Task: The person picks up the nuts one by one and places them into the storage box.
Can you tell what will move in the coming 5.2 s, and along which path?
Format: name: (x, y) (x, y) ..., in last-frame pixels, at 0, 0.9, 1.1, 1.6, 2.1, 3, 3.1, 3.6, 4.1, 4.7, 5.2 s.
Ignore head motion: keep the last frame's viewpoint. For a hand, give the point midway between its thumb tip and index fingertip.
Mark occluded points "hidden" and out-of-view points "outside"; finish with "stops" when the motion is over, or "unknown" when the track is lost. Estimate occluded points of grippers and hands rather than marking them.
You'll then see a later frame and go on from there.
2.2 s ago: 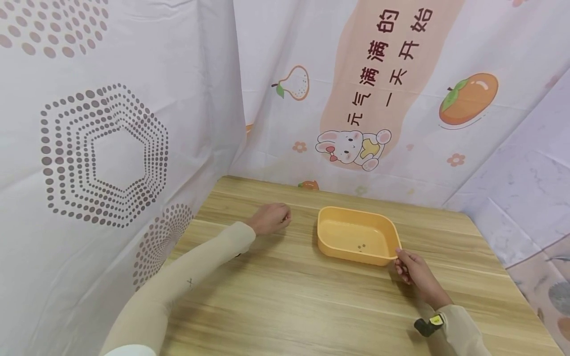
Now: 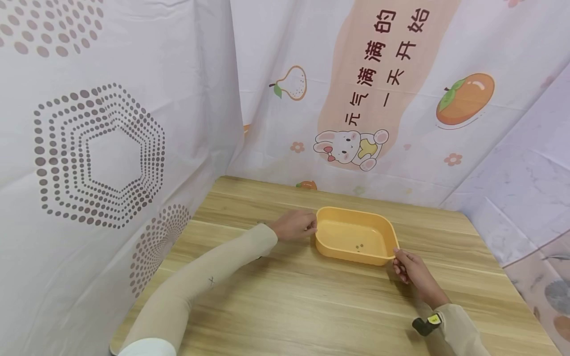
left hand: (313, 230) (318, 236) (318, 236) (312, 232) (292, 228) (260, 223) (257, 224) (252, 224) stops

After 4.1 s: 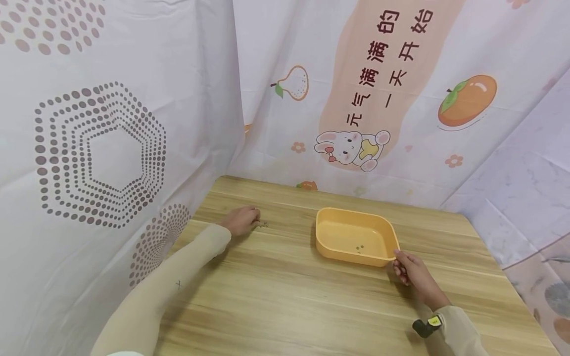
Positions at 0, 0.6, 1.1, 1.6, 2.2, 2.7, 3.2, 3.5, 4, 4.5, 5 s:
left hand: (255, 226) (254, 226) (252, 224) (251, 224) (251, 224) (255, 222) (259, 222) (262, 221) (269, 220) (276, 220) (283, 221)

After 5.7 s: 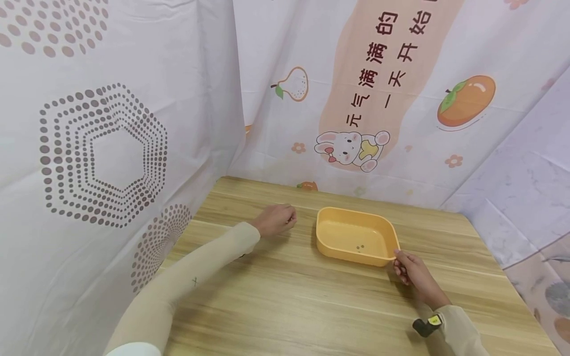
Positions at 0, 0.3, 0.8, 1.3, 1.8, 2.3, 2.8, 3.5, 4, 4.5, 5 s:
left hand: (292, 221) (297, 223) (308, 224) (315, 227) (318, 232) (317, 235) (318, 235) (308, 230) (283, 225) (268, 229) (258, 230)

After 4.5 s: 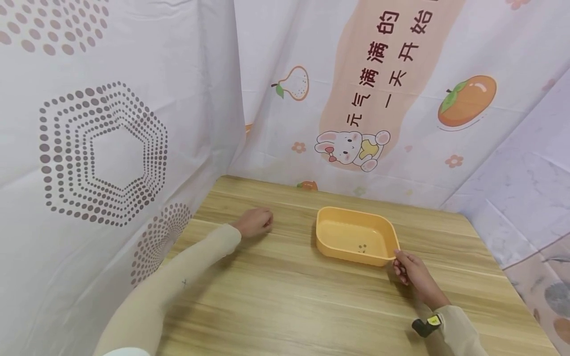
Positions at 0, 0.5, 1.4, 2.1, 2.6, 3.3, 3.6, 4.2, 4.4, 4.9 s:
left hand: (268, 228) (258, 229) (257, 226) (255, 228) (254, 228) (258, 226) (262, 225) (268, 223) (270, 223) (275, 223)

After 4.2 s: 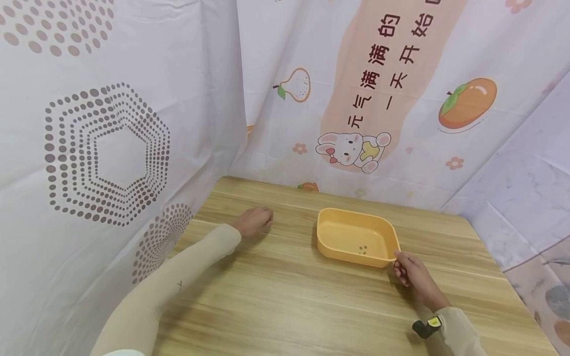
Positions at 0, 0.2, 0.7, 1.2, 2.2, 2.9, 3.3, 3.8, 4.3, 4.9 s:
left hand: (268, 224) (271, 224) (276, 224) (280, 223) (292, 224) (299, 225) (304, 225) (311, 227) (317, 229) (319, 233)

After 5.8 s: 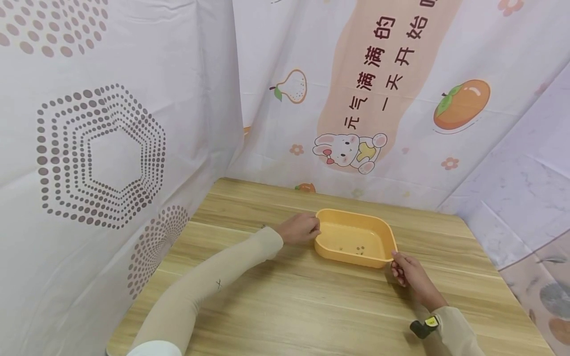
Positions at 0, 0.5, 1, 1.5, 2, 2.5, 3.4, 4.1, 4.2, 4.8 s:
left hand: (317, 234) (313, 231) (294, 227) (271, 224) (260, 228) stops

